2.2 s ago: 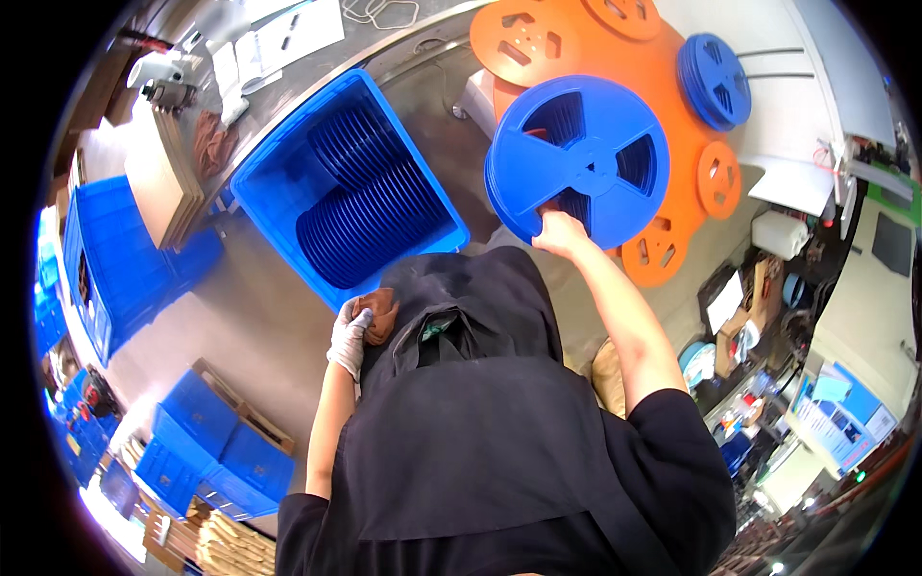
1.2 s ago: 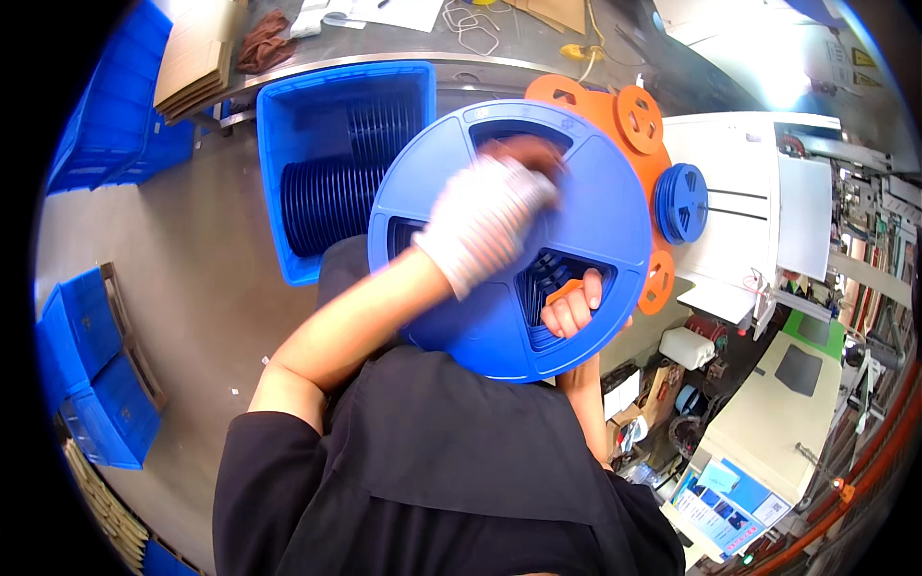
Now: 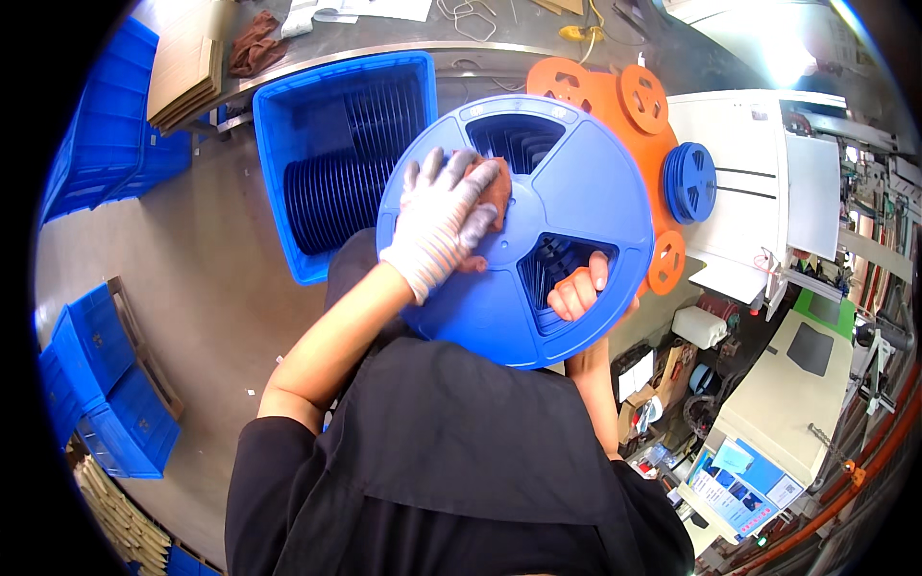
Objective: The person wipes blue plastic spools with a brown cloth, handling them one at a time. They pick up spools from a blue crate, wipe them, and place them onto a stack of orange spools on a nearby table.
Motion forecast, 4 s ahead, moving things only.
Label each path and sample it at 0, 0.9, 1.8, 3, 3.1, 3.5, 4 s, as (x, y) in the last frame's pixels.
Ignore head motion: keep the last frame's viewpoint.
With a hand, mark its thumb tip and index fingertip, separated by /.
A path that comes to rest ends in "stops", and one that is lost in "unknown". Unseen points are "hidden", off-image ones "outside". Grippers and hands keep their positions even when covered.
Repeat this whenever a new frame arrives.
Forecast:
brown cloth: (491, 192) (377, 277) (377, 260) (365, 233) (368, 248) (356, 275) (341, 311)
blue plastic spool: (506, 228) (508, 204) (505, 225) (516, 222) (516, 224) (506, 212) (397, 161)
left hand: (485, 215)/(495, 168) (376, 268)/(406, 220) (386, 236)/(387, 205) (366, 231)/(377, 206) (366, 256)/(383, 221) (391, 288)/(410, 264) (340, 277)/(353, 258)
right hand: (641, 294)/(604, 286) (642, 268)/(609, 265) (638, 295)/(606, 289) (639, 297)/(608, 289) (638, 296)/(608, 289) (633, 270)/(601, 268) (617, 244)/(586, 226)

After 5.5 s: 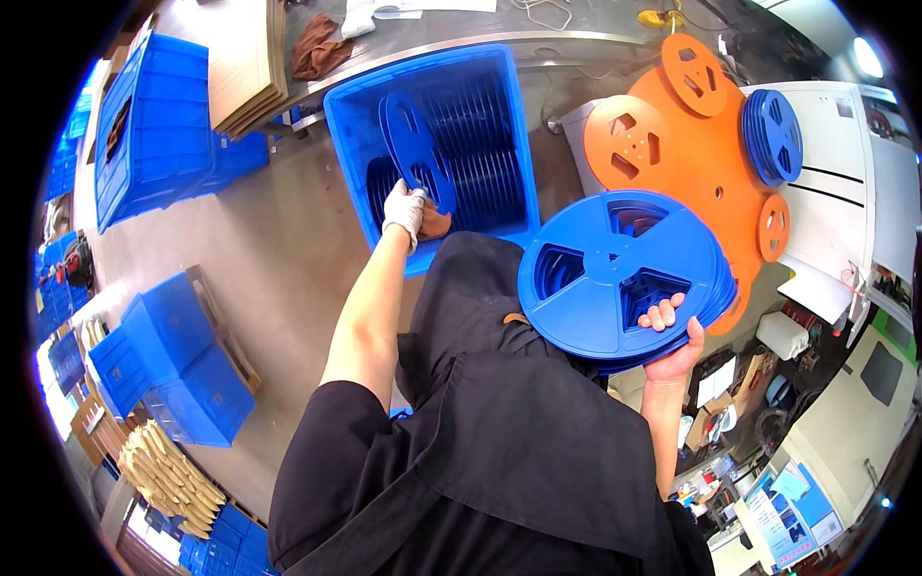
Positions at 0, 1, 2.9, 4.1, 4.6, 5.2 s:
brown cloth: (434, 222) hidden (431, 220) hidden (433, 284) (406, 259)
stack of blue spools: (622, 274) (616, 259) (629, 280) (636, 300) (632, 276) (630, 277)
blue plastic spool: (614, 259) (609, 247) (412, 152) hidden hidden hidden
blue plastic spool: hidden hidden (621, 264) (609, 255) (487, 159) (373, 189)
left hand: (420, 190)/(420, 188) (498, 293)/(515, 275) (414, 189)/(416, 184) (498, 289)/(518, 273) (423, 243)/(430, 233) (383, 231)/(382, 226)
right hand: (694, 320)/(677, 300) (712, 326)/(691, 310) (693, 319)/(679, 300) (716, 302)/(692, 262) (693, 315)/(676, 288) (691, 318)/(677, 294)

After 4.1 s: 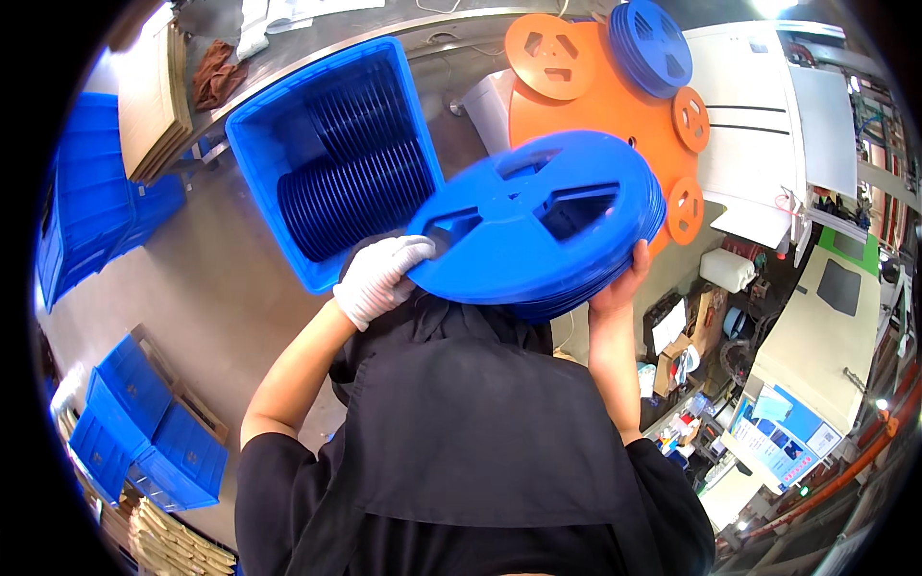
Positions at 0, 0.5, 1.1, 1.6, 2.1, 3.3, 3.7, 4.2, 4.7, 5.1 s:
brown cloth: hidden (354, 280) (329, 264) (339, 229) (364, 223) hidden (487, 192) (453, 231) (412, 280) (350, 289)
stack of blue spools: (562, 252) (553, 230) (551, 231) (551, 231) (551, 211) (541, 214) (544, 222) (553, 209) (573, 214) (561, 221)
blue plastic spool: (521, 209) (385, 142) (284, 199) (303, 164) (316, 153) hidden hidden hidden hidden hidden
blue plastic spool: hidden (541, 216) (539, 217) (538, 216) (539, 196) (526, 207) (519, 213) (540, 189) (452, 147) (407, 147)
left hand: (419, 271)/(434, 249) (337, 241)/(343, 229) (302, 240)/(299, 236) (317, 202)/(316, 199) (370, 216)/(373, 177) (527, 170)/(529, 163) (488, 192)/(480, 186) (432, 277)/(468, 246) (405, 252)/(417, 236) (329, 248)/(346, 228)
right hand: (647, 237)/(613, 203) (625, 255)/(602, 232) (624, 259)/(604, 238) (622, 262)/(603, 241) (641, 260)/(625, 249) (623, 313)/(598, 306) (625, 301)/(605, 299) (660, 249)/(640, 251) (622, 211)/(591, 179) (604, 221)/(586, 208)

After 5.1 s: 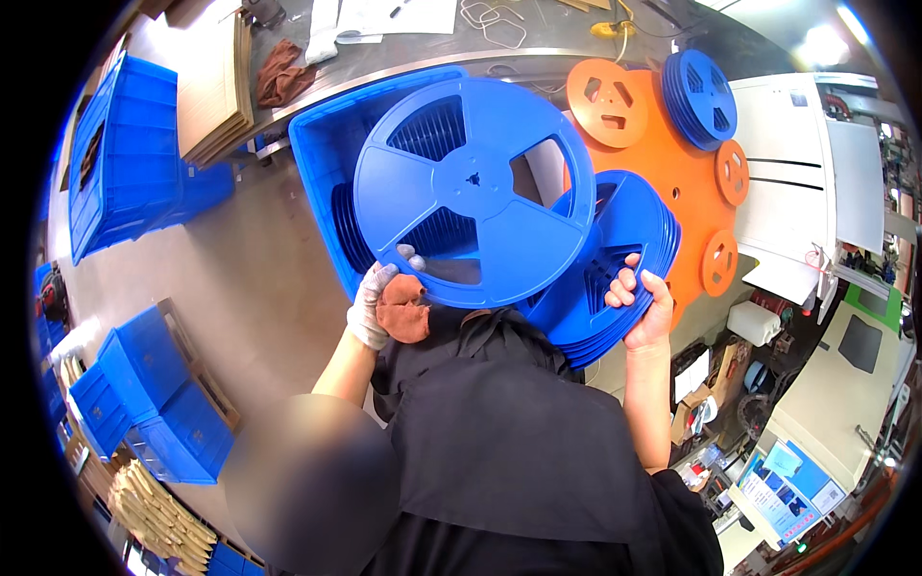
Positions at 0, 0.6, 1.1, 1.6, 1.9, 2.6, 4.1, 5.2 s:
brown cloth: (405, 308) (373, 270) (387, 240) (394, 253) (401, 263) (420, 295) (365, 275) hidden
stack of blue spools: (608, 269) (596, 268) (602, 275) (617, 243) (609, 243) (604, 290) (592, 276) (618, 242)
blue plastic spool: (474, 183) (356, 204) (374, 179) hidden hidden hidden hidden hidden
blue plastic spool: (596, 252) (585, 252) (593, 260) (611, 230) (602, 227) (479, 164) (333, 212) hidden
blue plastic spool: hidden hidden hidden hidden hidden (599, 271) (581, 259) (616, 239)
left hand: (390, 268)/(406, 250) (357, 241)/(360, 235) (379, 210)/(380, 207) (477, 260)/(510, 235) (488, 285)/(514, 263) (415, 252)/(423, 240) (347, 251)/(346, 244) (496, 270)/(529, 255)
right hand: (647, 273)/(632, 259) (643, 283)/(630, 271) (646, 297)/(634, 286) (704, 313)/(688, 301) (708, 314)/(689, 299) (653, 276)/(639, 276) (642, 276)/(620, 285) (722, 316)/(689, 315)

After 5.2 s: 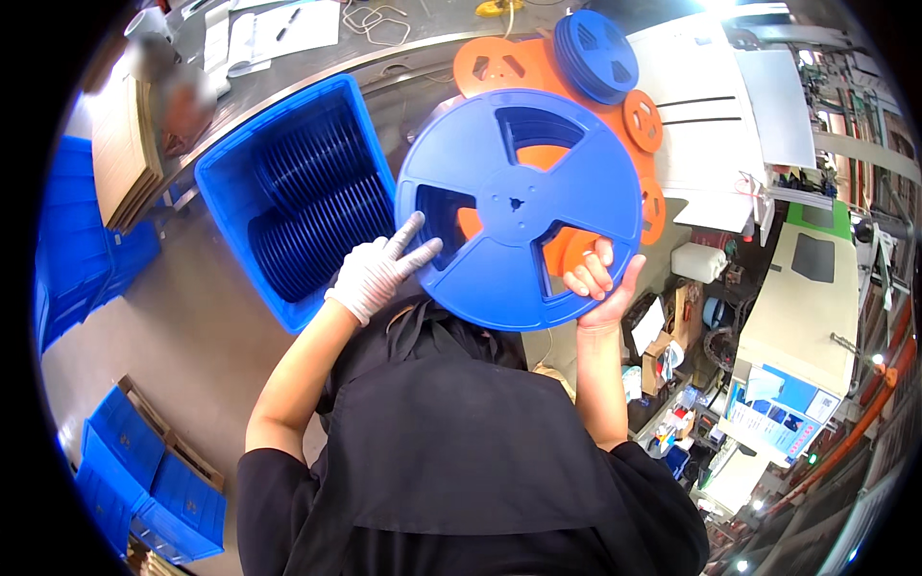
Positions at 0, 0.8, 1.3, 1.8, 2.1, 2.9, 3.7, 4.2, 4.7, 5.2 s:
brown cloth: hidden (353, 317) (350, 317) (271, 264) (281, 250) (273, 255) (326, 336) (289, 275) (307, 266) (312, 278)
stack of blue spools: (519, 207) (548, 241) (519, 239) (541, 234) (535, 232) (522, 222) (520, 236) (504, 232) (517, 228) (509, 204)
blue plastic spool: (516, 204) (395, 179) (331, 169) (437, 222) (463, 228) (459, 226) (337, 226) (240, 225) (267, 213) hidden
blue plastic spool: hidden (538, 232) (510, 230) hidden hidden hidden (508, 225) (491, 226) (502, 222) (509, 199)
left hand: (405, 265)/(433, 242) (339, 278)/(349, 268) (339, 281)/(337, 267) (316, 288)/(320, 279) (323, 275)/(332, 265) (312, 280)/(318, 283) (306, 301)/(315, 304) (260, 256)/(259, 255) (293, 242)/(270, 235) (395, 262)/(425, 240)
right hand: (647, 257)/(611, 263) (618, 239)/(580, 235) (606, 232)/(572, 234) (599, 225)/(561, 216) (606, 233)/(571, 227) (617, 228)/(578, 224) (586, 224)/(552, 226) (566, 226)/(535, 231) (607, 242)/(565, 238) (642, 243)/(609, 240)

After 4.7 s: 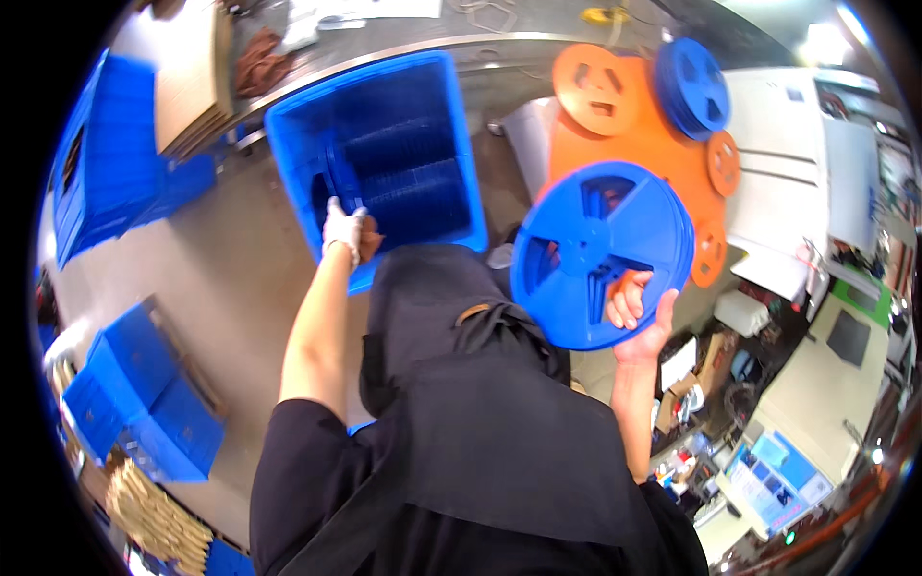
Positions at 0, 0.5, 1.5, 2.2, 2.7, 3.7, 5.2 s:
brown cloth: (369, 238) (374, 252) (395, 301) (364, 281) (347, 242) hidden (378, 307)
stack of blue spools: (598, 255) (596, 230) (634, 258) (587, 245) (589, 247) (586, 213) (583, 239)
blue plastic spool: (585, 246) (598, 226) (445, 160) (318, 189) (312, 175) hidden hidden
blue plastic spool: hidden hidden (628, 247) (580, 230) (585, 234) (583, 208) (393, 174)
left hand: (360, 211)/(336, 198) (469, 260)/(504, 245) (390, 251)/(401, 248) (340, 249)/(338, 246) (323, 217)/(324, 214) (459, 247)/(499, 240) (360, 268)/(362, 256)
right hand: (679, 291)/(642, 277) (712, 300)/(683, 291) (695, 268)/(651, 245) (648, 239)/(623, 240) (657, 255)/(630, 254) (686, 282)/(654, 267) (625, 246)/(607, 246)

